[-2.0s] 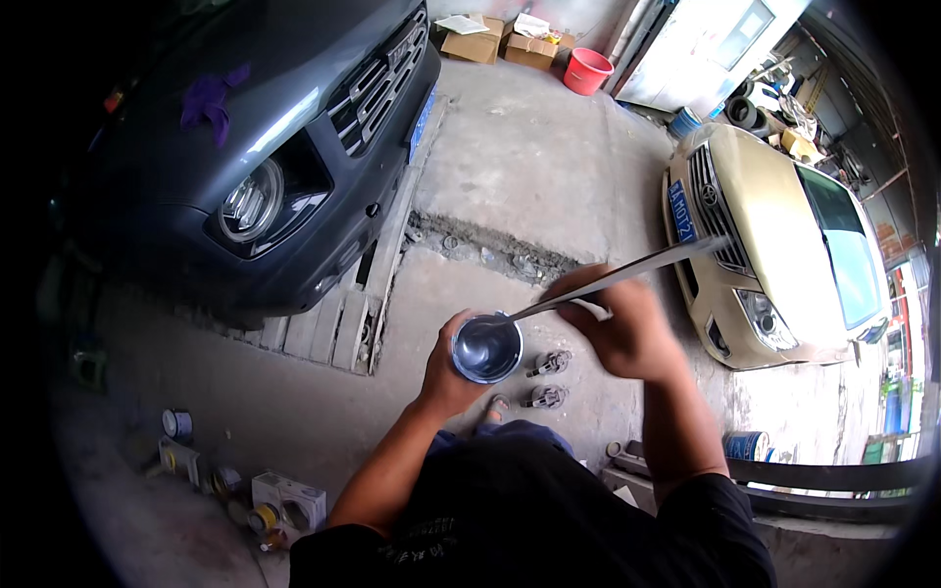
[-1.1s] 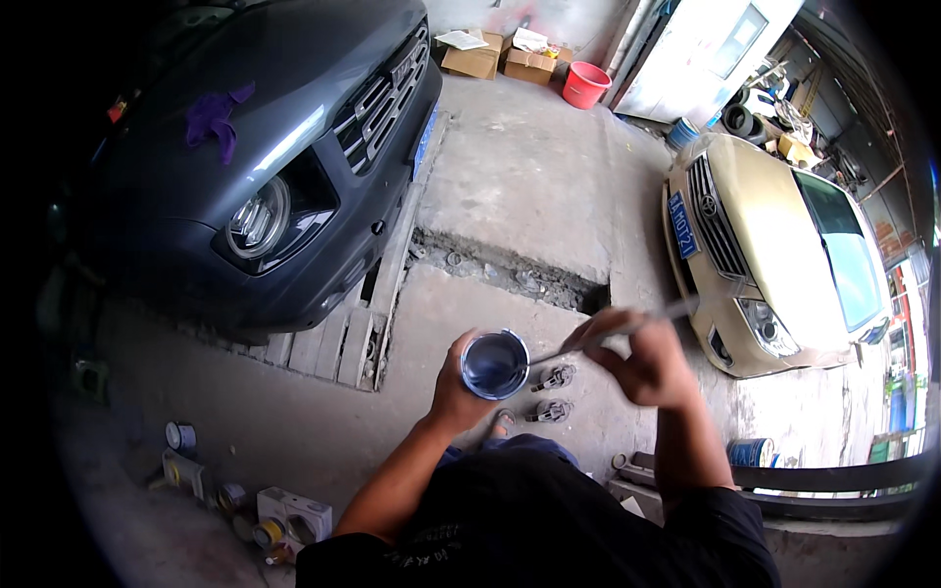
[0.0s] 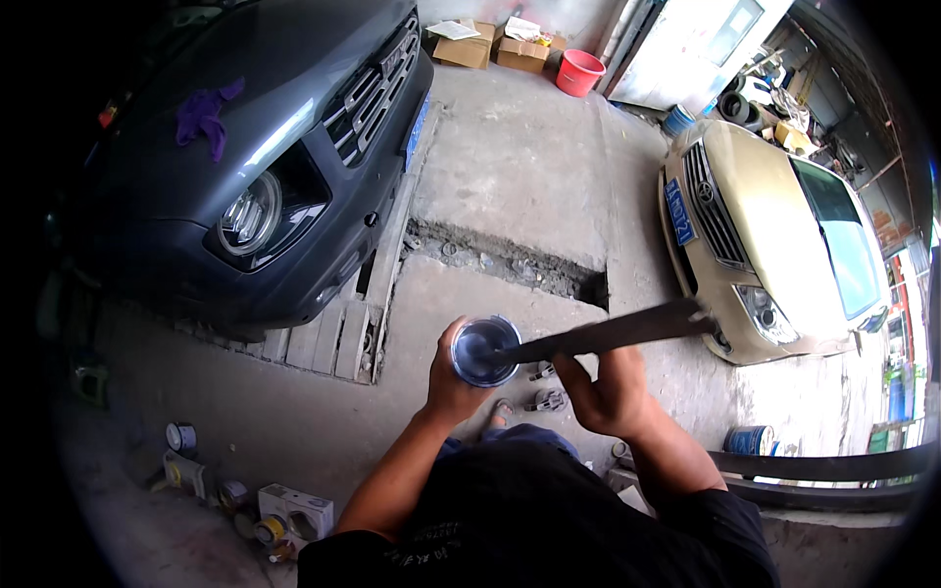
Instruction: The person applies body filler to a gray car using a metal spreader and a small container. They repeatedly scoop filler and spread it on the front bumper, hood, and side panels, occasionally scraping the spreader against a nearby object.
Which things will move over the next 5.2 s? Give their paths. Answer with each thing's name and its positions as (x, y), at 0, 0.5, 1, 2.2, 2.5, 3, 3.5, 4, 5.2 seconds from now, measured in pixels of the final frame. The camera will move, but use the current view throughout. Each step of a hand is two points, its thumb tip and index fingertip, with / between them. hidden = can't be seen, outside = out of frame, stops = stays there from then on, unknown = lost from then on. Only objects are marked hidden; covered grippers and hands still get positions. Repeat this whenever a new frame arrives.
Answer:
small clear cup of blue-gray paint: (485, 351) (491, 356) (490, 361) (474, 349) (468, 356) (420, 366) (356, 348) (303, 297) (226, 283)
long flat metal mixing stick: (603, 335) (619, 278) (604, 359) (599, 314) (541, 397) (529, 275) (339, 338) (297, 166) (193, 205)
left hand: (505, 373)/(464, 318) (507, 380)/(479, 319) (509, 389)/(480, 324) (497, 366)/(450, 321) (494, 376)/(447, 322) (448, 390)/(402, 331) (383, 361)/(334, 313) (329, 309)/(271, 281) (248, 289)/(206, 267)
right hand: (566, 355)/(568, 335) (575, 309)/(571, 304) (571, 356)/(564, 349) (555, 339)/(565, 320) (509, 387)/(500, 382) (481, 325)/(476, 309) (332, 346)/(319, 344) (290, 209)/(283, 199) (188, 231)/(181, 225)

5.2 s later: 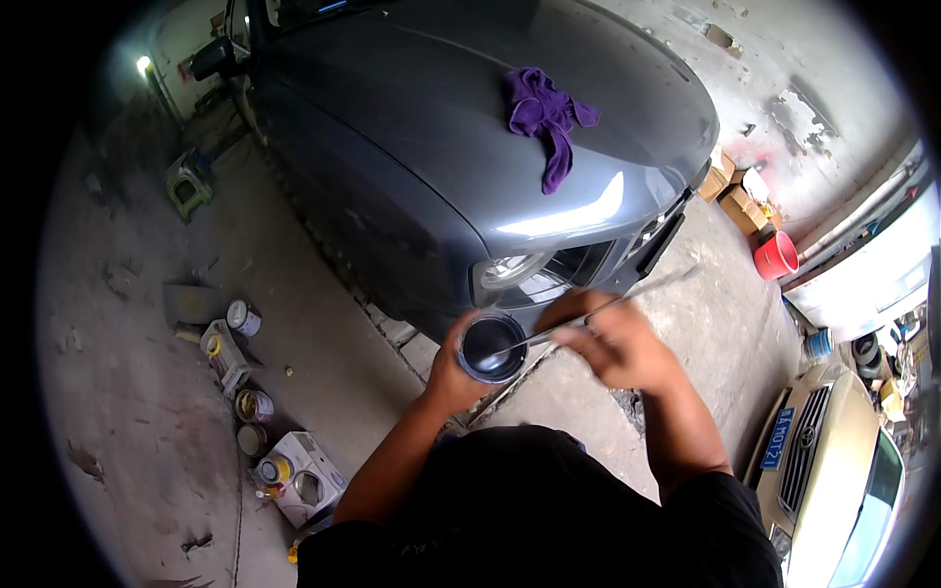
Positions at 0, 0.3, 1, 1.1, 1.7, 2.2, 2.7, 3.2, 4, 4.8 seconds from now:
small clear cup of blue-gray paint: (491, 348) (484, 329) (475, 299) (474, 295) (470, 284) (464, 278) (478, 283) (499, 291) (418, 315) (397, 364)
long flat metal mixing stick: (588, 316) (581, 260) (562, 263) (559, 261) (550, 243) (544, 240) (561, 244) (600, 214) (485, 259) (468, 343)
left hand: (511, 373)/(476, 312) (505, 349)/(465, 295) (495, 317)/(457, 274) (494, 313)/(455, 272) (491, 300)/(447, 265) (483, 293)/(439, 259) (499, 298)/(459, 263) (521, 303)/(476, 270) (432, 335)/(402, 286) (398, 387)/(403, 333)
right hand: (555, 333)/(551, 316) (558, 287)/(564, 272) (603, 257)/(600, 253) (601, 257)/(598, 253) (585, 238)/(585, 239) (580, 235)/(579, 235) (597, 240)/(596, 235) (592, 227)/(590, 216) (460, 284)/(468, 268) (434, 357)/(444, 346)

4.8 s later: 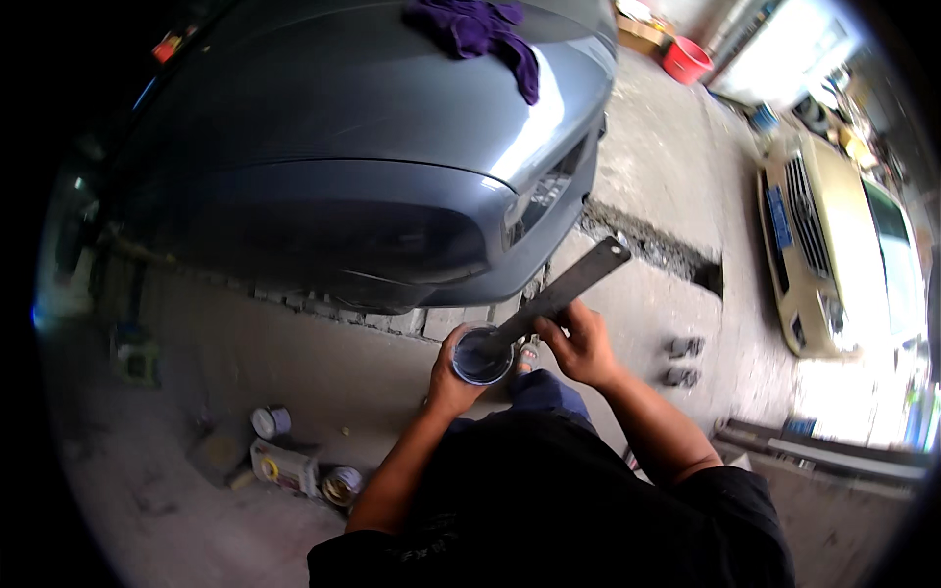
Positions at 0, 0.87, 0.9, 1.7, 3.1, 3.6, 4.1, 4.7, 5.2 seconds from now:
small clear cup of blue-gray paint: (481, 356) (443, 340) (442, 334) (409, 244) (441, 267) (428, 271) (415, 253) (412, 252) (446, 267)
long flat metal mixing stick: (559, 291) (572, 295) (579, 288) (526, 227) (580, 209) (540, 240) (531, 248) (523, 233) (544, 175)
left hand: (496, 375)/(466, 324) (462, 363)/(430, 306) (461, 357)/(427, 299) (430, 265)/(384, 219) (459, 286)/(406, 237) (448, 295)/(404, 232) (430, 281)/(395, 218) (430, 280)/(388, 219) (475, 285)/(413, 238)
right hand: (536, 326)/(538, 309) (544, 317)/(555, 312) (549, 311)/(559, 305) (566, 231)/(568, 229) (561, 228)/(570, 211) (578, 233)/(583, 231) (587, 256)/(589, 256) (581, 239)/(587, 246) (515, 210)/(522, 190)

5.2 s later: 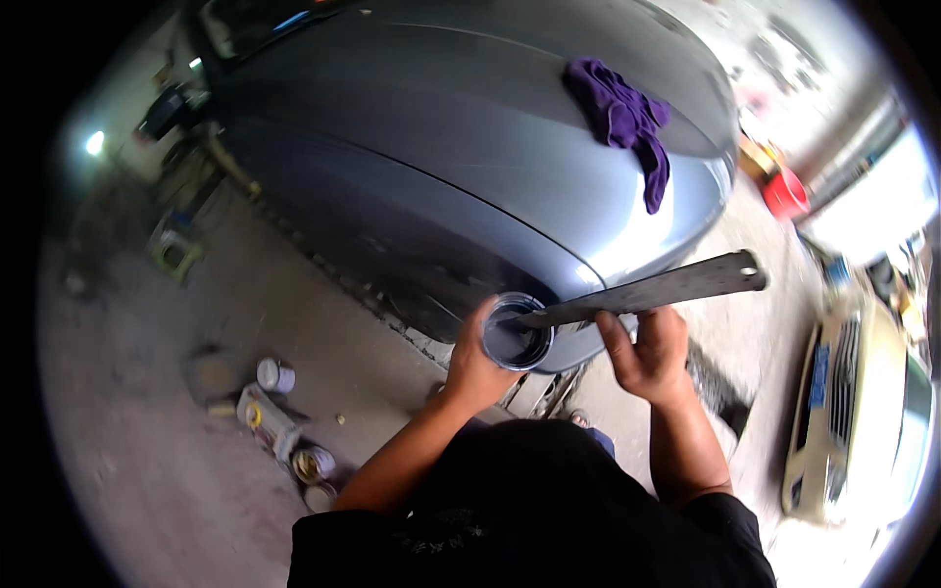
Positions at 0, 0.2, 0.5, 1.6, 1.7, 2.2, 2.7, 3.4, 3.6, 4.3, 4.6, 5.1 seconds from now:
small clear cup of blue-gray paint: (516, 332) (538, 350) (545, 350) (561, 321) (561, 320) (619, 329) (736, 351) (817, 294) (817, 268) (804, 173) (797, 150) (758, 100)
long flat metal mixing stick: (641, 294) (626, 267) (631, 236) (657, 191) (655, 190) (714, 231) (822, 312) (869, 285) (849, 257) (833, 152) (822, 131) (775, 75)
left hand: (534, 358)/(497, 294) (561, 366)/(513, 326) (572, 359)/(520, 335) (590, 327)/(529, 315) (591, 328)/(530, 316) (637, 343)/(596, 305) (736, 372)/(740, 322) (814, 308)/(818, 274) (817, 283)/(818, 252) (806, 181)/(800, 161) (801, 157)/(792, 138) (764, 107)/(751, 93)
right hand: (604, 315)/(618, 300) (610, 304)/(626, 295) (622, 271)/(637, 261) (660, 205)/(661, 196) (659, 202)/(659, 195) (715, 245)/(717, 243) (807, 330)/(812, 322) (861, 287)/(864, 281) (849, 262)/(851, 251) (829, 155)/(831, 155) (820, 132)/(819, 130) (774, 80)/(773, 78)

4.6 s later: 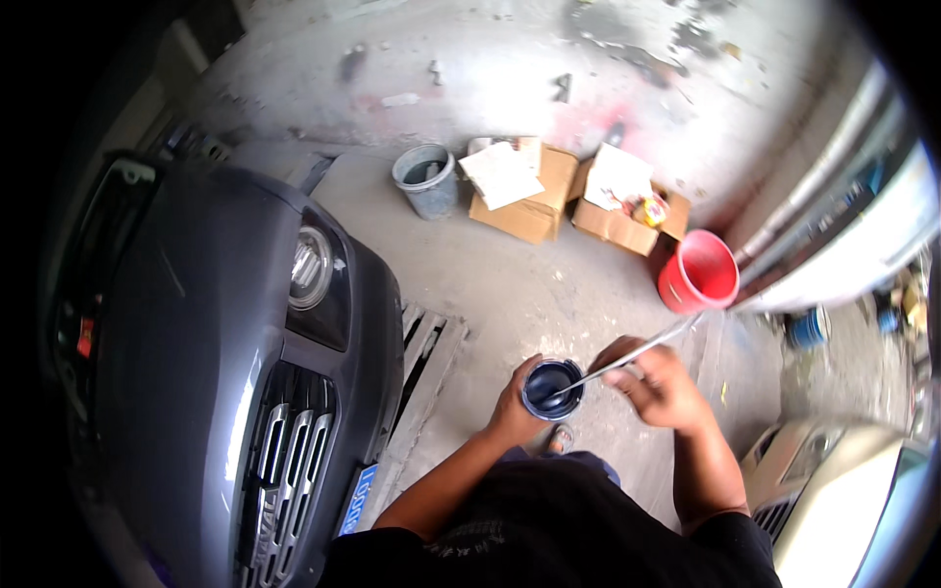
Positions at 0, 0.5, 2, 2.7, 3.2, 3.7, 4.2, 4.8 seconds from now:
small clear cup of blue-gray paint: (551, 390) (482, 228) (331, 189) (317, 192) stops
long flat metal mixing stick: (625, 359) (498, 130) (292, 152) (274, 170) (274, 174) (273, 176) (274, 183) (270, 175)
left hand: (566, 406)/(538, 354) (500, 240)/(465, 213) (344, 183)/(315, 202) (324, 183)/(307, 204) stops
right hand: (600, 374)/(599, 366) (488, 154)/(489, 149) (295, 151)/(295, 152) (263, 157)/(265, 158) (261, 158)/(263, 159) (260, 159)/(261, 161) stops

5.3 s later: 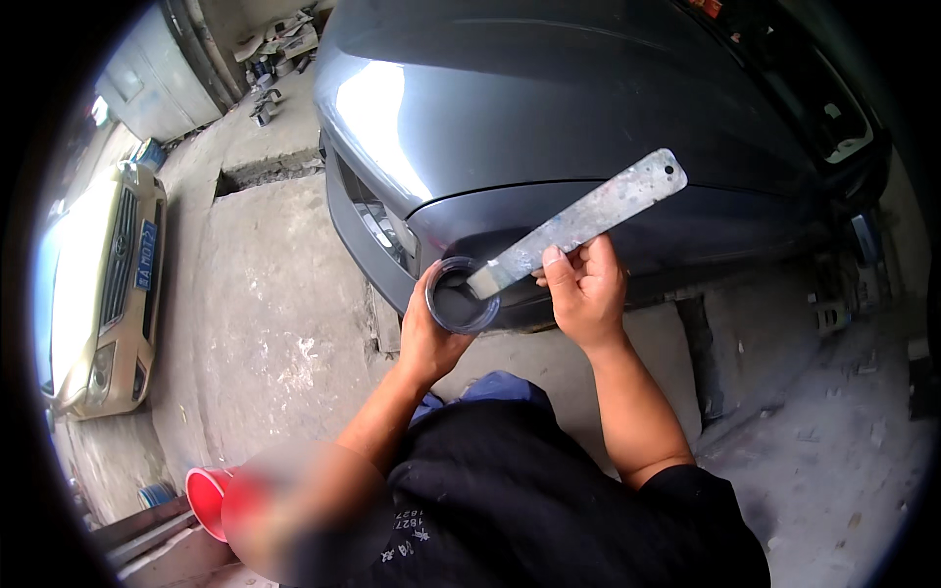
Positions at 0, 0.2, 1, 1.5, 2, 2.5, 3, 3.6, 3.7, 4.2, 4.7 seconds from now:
small clear cup of blue-gray paint: (462, 295) (454, 291) (471, 275) (480, 268) (407, 309) (243, 316) (179, 227) (169, 141) (171, 129) (195, 73) (204, 79)
long flat metal mixing stick: (576, 223) (567, 227) (589, 199) (589, 208) (474, 218) (197, 256) (131, 237) (134, 150) (138, 135) (160, 85) (171, 95)
left hand: (480, 317)/(438, 260) (476, 314)/(429, 262) (503, 287)/(446, 257) (511, 281)/(450, 247) (437, 325)/(378, 283) (258, 328)/(233, 290) (193, 230)/(173, 212) (175, 142)/(160, 141) (179, 128)/(164, 126) (205, 71)/(188, 72) (212, 77)/(195, 82)
right hand: (551, 249)/(555, 238) (568, 233)/(567, 226) (630, 187)/(627, 183) (630, 199)/(628, 194) (454, 262)/(451, 236) (175, 270)/(170, 238) (247, 200)/(254, 200) (319, 172)/(319, 171) (323, 182)/(320, 180) (311, 108)/(315, 110) (304, 74)/(306, 75)

